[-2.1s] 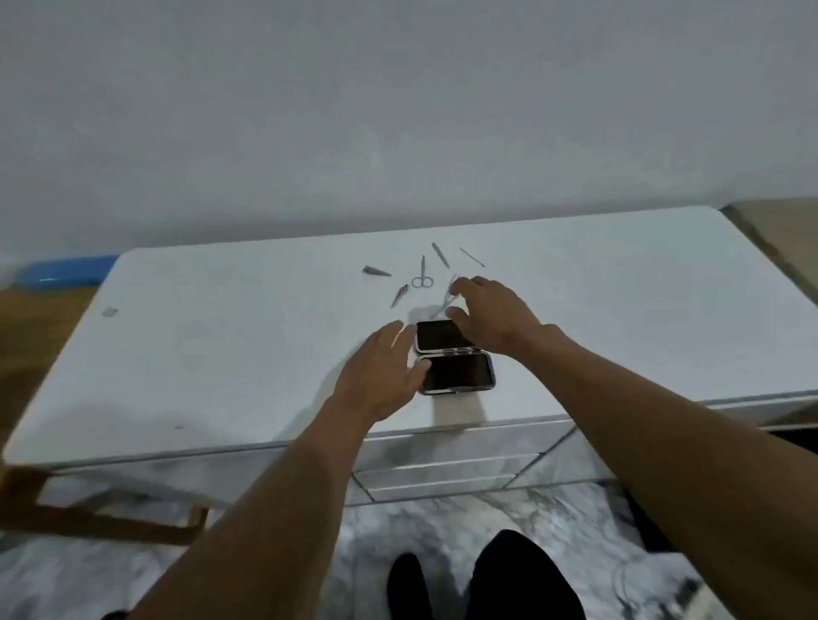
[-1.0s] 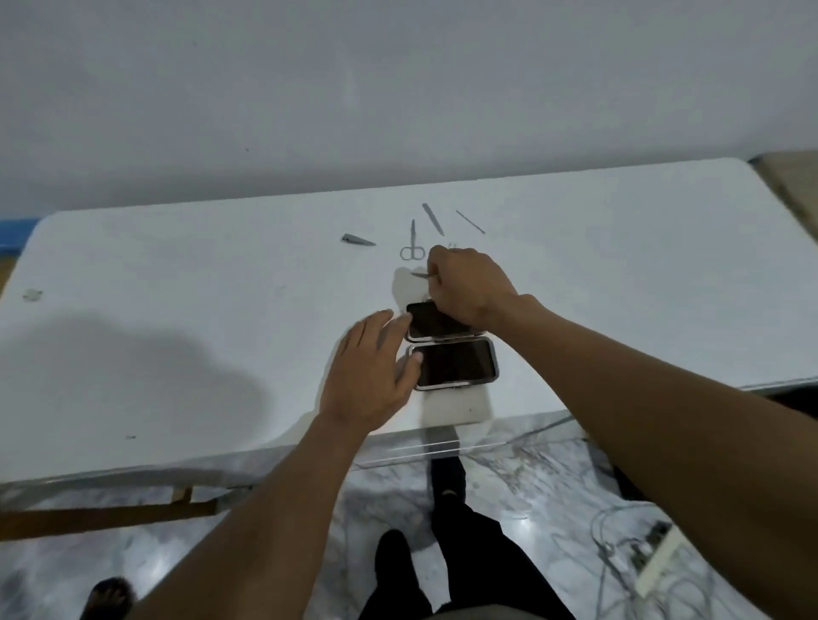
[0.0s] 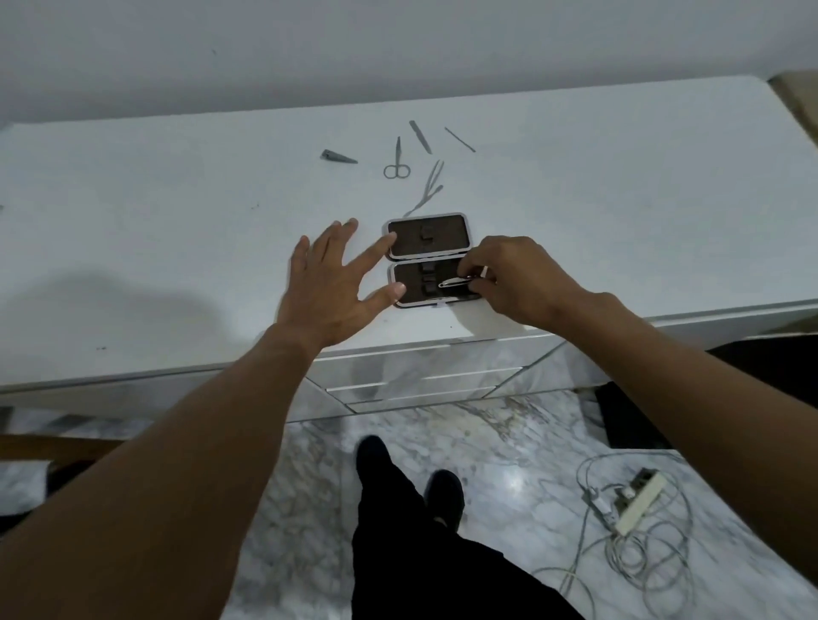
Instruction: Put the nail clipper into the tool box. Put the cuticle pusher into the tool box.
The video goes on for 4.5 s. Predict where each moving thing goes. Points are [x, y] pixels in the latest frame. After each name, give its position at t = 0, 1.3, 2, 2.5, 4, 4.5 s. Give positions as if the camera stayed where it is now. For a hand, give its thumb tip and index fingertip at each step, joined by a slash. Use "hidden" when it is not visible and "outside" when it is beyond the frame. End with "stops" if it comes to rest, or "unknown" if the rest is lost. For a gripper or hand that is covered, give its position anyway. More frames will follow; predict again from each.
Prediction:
silver nail clipper: [458, 281] [434, 286] stops
slanted silver clipper: [339, 157] [339, 157] [339, 157] [339, 157] [422, 179] [457, 248]
right hand: [473, 279]/[459, 271] [453, 284]/[443, 280] [450, 284]/[441, 274] [396, 170]/[393, 170] [433, 179]/[429, 174] [474, 244]/[467, 245]

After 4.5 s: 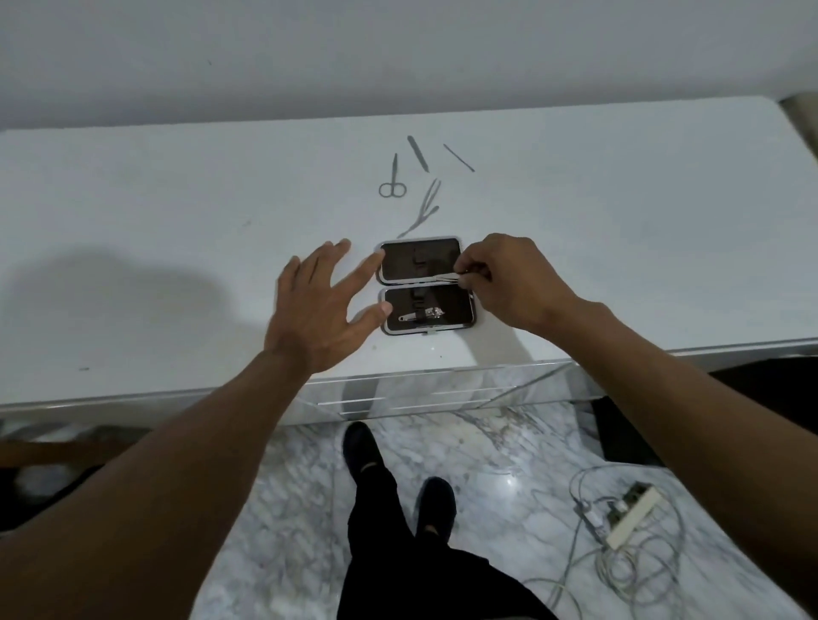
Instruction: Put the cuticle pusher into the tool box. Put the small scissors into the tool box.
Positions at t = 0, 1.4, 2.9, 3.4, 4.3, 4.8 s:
slanted silver clipper: [447, 276] [415, 294] stops
small scissors: [394, 180] [394, 180] [385, 180] [390, 184] [438, 231] [457, 294]
right hand: [465, 273]/[459, 272] [430, 287]/[425, 289] [401, 185]/[405, 175] [397, 188]/[403, 179] [453, 222]/[454, 204] [474, 302]/[476, 297]

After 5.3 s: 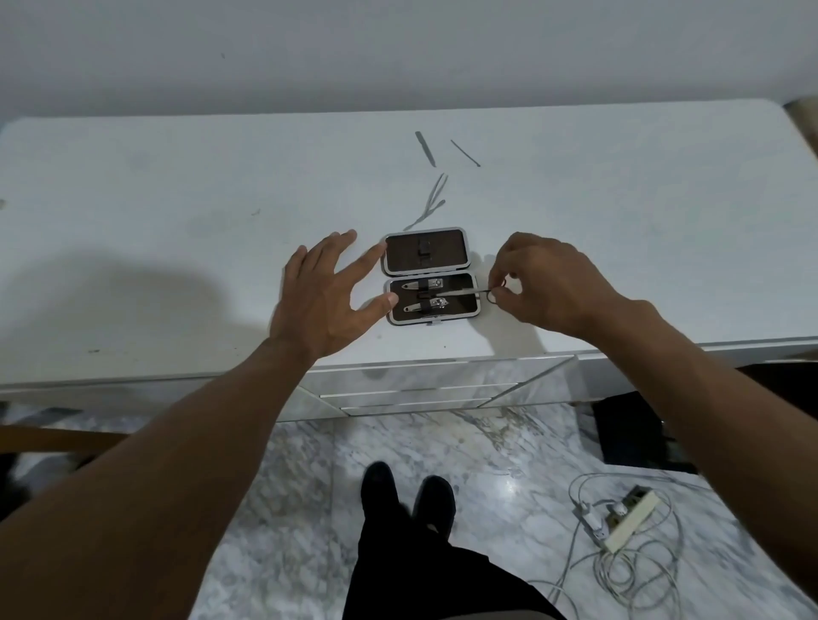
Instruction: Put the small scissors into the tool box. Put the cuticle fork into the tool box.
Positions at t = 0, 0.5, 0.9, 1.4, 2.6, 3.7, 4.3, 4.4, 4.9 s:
small scissors: [470, 293] [456, 290] [439, 295] stops
metal tweezers: [436, 192] [436, 192] [436, 192] [436, 192] [436, 192] [421, 186] [459, 251] [454, 250] [428, 250]
right hand: [495, 287]/[490, 288] [482, 276]/[474, 277] [464, 286]/[456, 290] [461, 290]/[456, 296] [451, 188]/[437, 180] [449, 186]/[434, 187] [491, 249]/[473, 245] [487, 245]/[466, 243] [449, 244]/[442, 247]

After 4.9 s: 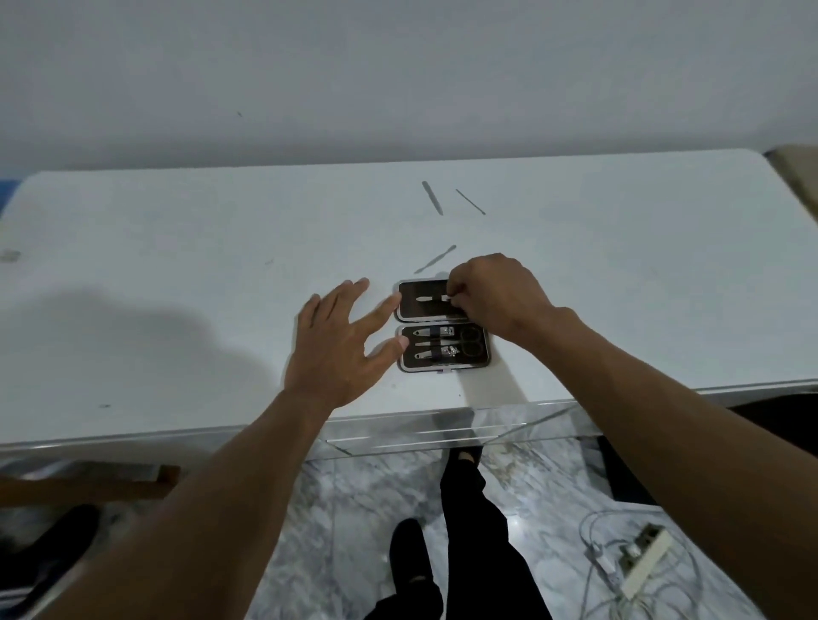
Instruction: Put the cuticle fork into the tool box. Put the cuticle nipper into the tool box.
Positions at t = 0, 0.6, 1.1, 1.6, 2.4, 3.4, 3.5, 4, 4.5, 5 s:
slim metal cuticle tool: [436, 260] [436, 260] [436, 260] [436, 260] [431, 262] [472, 280] [469, 281] [468, 282] [463, 286] [448, 287]
right hand: [461, 292]/[454, 294] [474, 290]/[469, 296] [461, 293]/[455, 299] [446, 281]/[450, 290] [446, 260]/[445, 257] [479, 282]/[470, 281] [480, 282]/[469, 283] [477, 279]/[469, 277] [472, 279]/[462, 278] [466, 277]/[469, 283]

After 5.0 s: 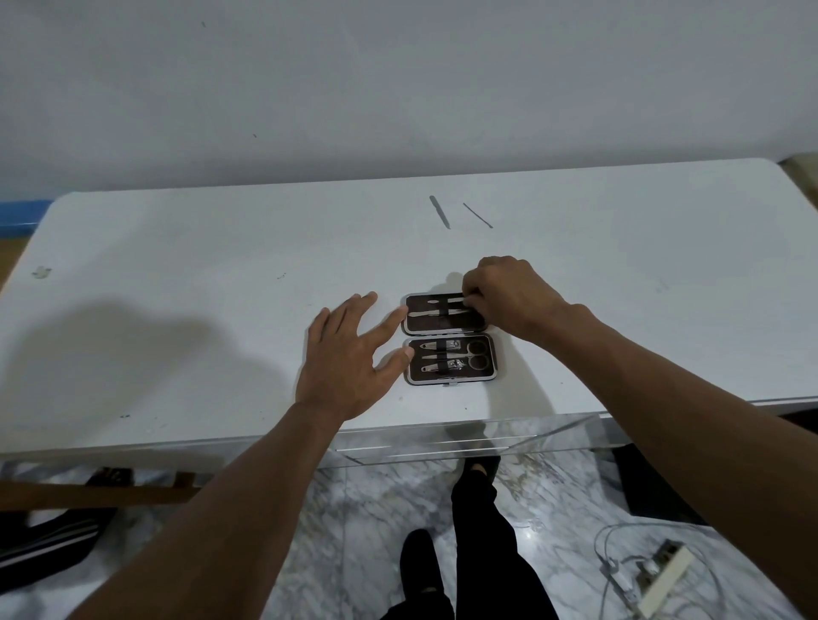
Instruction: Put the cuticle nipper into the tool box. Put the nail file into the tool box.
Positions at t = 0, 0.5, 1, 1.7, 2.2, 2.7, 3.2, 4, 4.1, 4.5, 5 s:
slim metal cuticle tool: [454, 300] [438, 303] stops
flat metal nail file: [440, 211] [440, 211] [440, 211] [435, 213] [432, 214] [458, 250] [478, 304] [476, 323] [475, 319] stops
right hand: [472, 291]/[475, 296] [468, 294]/[453, 297] [456, 285]/[452, 292] [450, 212]/[442, 215] [444, 216]/[446, 210] [477, 249]/[457, 249] [489, 304]/[486, 307] [511, 310]/[474, 313] [499, 308]/[475, 313] [500, 313]/[471, 316] [496, 312]/[478, 315]

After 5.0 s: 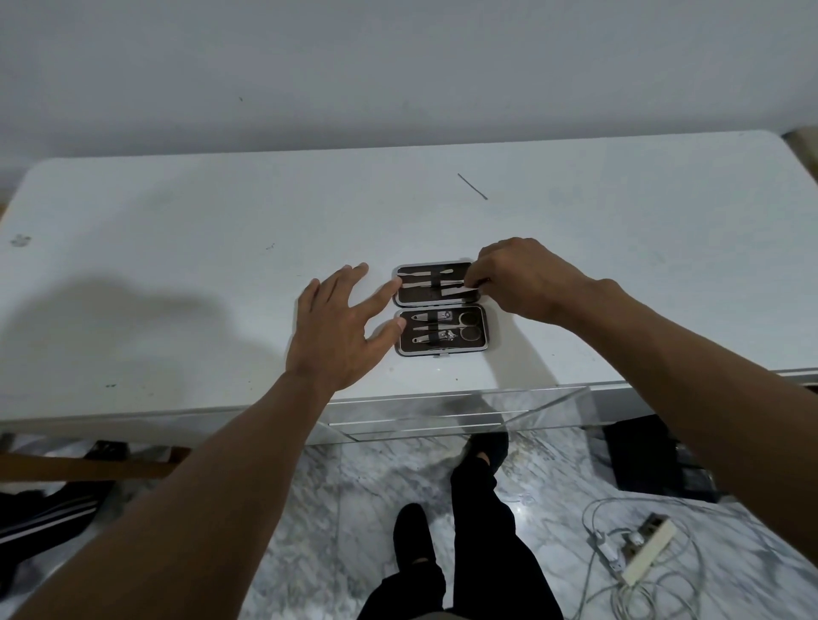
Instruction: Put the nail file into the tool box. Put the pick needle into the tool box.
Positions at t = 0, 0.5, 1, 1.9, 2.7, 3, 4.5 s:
flat metal nail file: [461, 290] [447, 292] [433, 293] stops
thin pick needle: [473, 187] [473, 187] [473, 187] [473, 187] hidden hidden [448, 270]
right hand: [489, 282]/[470, 286] [474, 288]/[455, 290] [459, 288]/[441, 290] [480, 232]/[477, 218] [479, 174]/[473, 167] [464, 218]/[473, 214] [473, 265]/[461, 268]

